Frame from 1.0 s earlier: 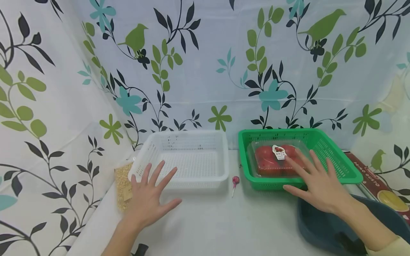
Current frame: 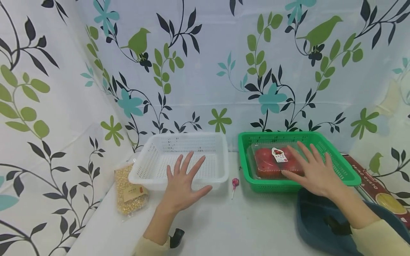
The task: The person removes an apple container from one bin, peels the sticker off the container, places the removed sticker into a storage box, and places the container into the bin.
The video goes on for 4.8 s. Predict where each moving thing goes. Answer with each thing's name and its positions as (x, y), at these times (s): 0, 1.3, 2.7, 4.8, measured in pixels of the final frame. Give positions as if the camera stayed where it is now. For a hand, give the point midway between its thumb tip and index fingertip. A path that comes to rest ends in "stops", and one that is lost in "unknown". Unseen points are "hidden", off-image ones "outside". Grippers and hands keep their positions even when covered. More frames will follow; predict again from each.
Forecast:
left hand: (204, 171) (241, 168) (248, 170) (248, 171)
right hand: (282, 158) (300, 145) (299, 150) (299, 151)

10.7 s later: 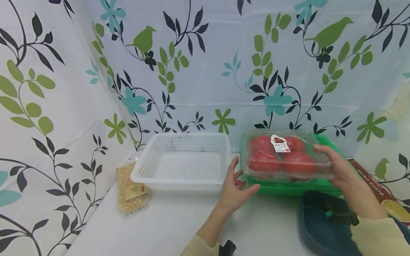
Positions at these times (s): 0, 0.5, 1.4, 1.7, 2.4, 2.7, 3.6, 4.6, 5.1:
clear plastic container of red fruit: (283, 155) (278, 159) (255, 171) (251, 176) (241, 191) (238, 200) (238, 218) (236, 222) (235, 221)
white and red label sticker: (280, 144) (274, 148) (252, 160) (246, 165) (237, 179) (235, 188) (235, 206) (233, 210) (232, 209)
left hand: (244, 168) (233, 164) (208, 162) (201, 165) (193, 177) (191, 185) (194, 202) (197, 206) (197, 205)
right hand: (310, 146) (305, 149) (283, 161) (279, 164) (273, 175) (271, 183) (270, 200) (266, 210) (262, 210)

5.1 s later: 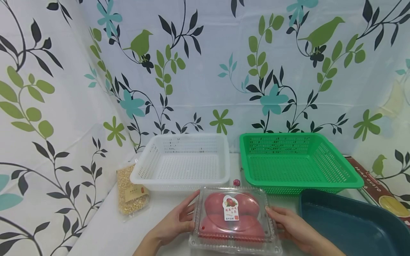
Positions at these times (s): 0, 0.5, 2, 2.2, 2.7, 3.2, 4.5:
right hand: (260, 208) (261, 208) (237, 184) (231, 186) (222, 194) (221, 198) (227, 200)

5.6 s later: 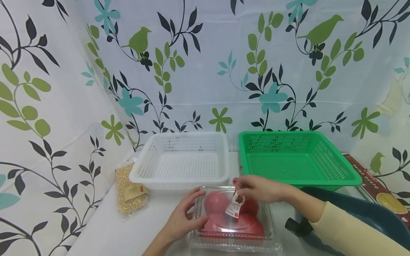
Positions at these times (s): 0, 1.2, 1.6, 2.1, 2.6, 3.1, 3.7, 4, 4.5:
white and red label sticker: (235, 206) (266, 192) (283, 193) (303, 199) (316, 212) (315, 217) stops
right hand: (235, 193) (260, 183) (279, 183) (302, 189) (313, 200) (312, 206) (310, 207) (310, 204) (312, 198)

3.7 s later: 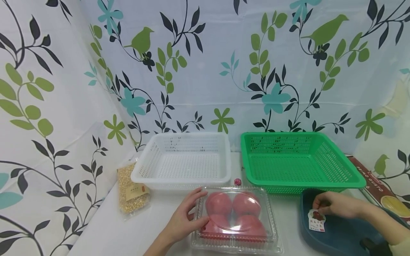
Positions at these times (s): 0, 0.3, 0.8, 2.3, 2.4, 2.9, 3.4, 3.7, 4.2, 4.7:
left hand: (205, 204) (205, 204) (205, 204) (196, 199) (196, 199) (195, 203) stops
right hand: (313, 209) (313, 207) (316, 200) (269, 190) (269, 192) (266, 198) (261, 204) (261, 206) (262, 207) (266, 208)

